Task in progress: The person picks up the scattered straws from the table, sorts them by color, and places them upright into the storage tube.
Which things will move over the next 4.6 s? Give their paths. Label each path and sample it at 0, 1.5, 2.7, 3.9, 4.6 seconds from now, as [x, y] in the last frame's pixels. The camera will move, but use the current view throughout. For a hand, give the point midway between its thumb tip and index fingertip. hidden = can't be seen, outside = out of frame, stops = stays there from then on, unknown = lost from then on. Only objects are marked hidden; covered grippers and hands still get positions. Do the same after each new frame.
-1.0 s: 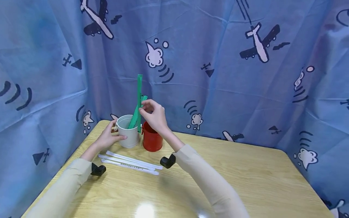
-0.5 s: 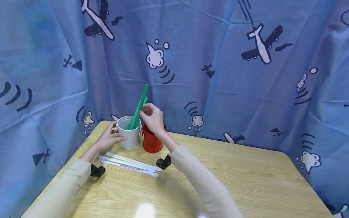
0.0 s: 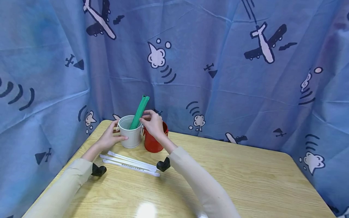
white wrapped straw with printed text: [131, 167] [131, 167] [131, 168] [130, 165] [140, 146]
left hand: [131, 129] [121, 130] [136, 168] [137, 166] [146, 148]
right hand: [148, 115] [166, 128] [164, 131] stops

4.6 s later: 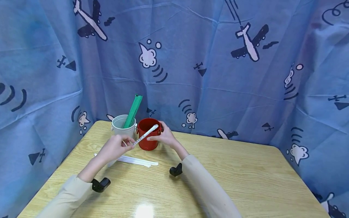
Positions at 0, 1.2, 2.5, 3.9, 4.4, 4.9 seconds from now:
white wrapped straw with printed text: [134, 144] [145, 109] [149, 116] [151, 123] stops
left hand: [140, 145] [151, 109] [154, 116] [147, 141] [138, 154] [137, 160]

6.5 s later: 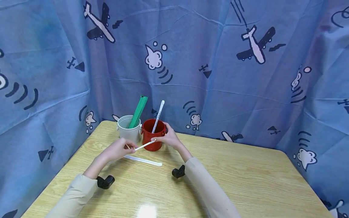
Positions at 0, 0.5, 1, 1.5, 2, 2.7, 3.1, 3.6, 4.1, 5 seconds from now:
thin white wrapped straw: [130, 151] [134, 142] [140, 131] [147, 120] [149, 105] [150, 111] [152, 116] [153, 119] [156, 123] [156, 123]
left hand: [142, 150] [146, 138] [151, 125] [155, 112] [155, 100] [156, 104] [157, 111] [159, 113] [162, 115] [155, 121]

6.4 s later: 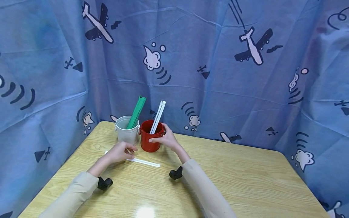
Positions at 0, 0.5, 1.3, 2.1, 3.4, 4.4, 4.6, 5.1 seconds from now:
wide white wrapped straw: [132, 159] [130, 161] [132, 155] [137, 144] [155, 117] [153, 106] [152, 111] [153, 116]
left hand: [142, 154] [139, 159] [140, 155] [144, 143] [161, 116] [159, 106] [158, 110] [159, 115]

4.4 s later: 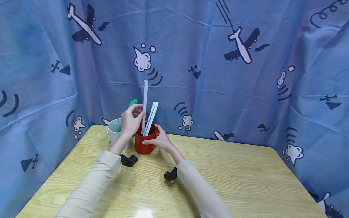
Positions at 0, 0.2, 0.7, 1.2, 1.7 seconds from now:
wide white wrapped straw: [145, 108] [144, 112] [145, 118] [146, 125] [148, 125]
left hand: [151, 108] [150, 111] [151, 116] [150, 118] [151, 120]

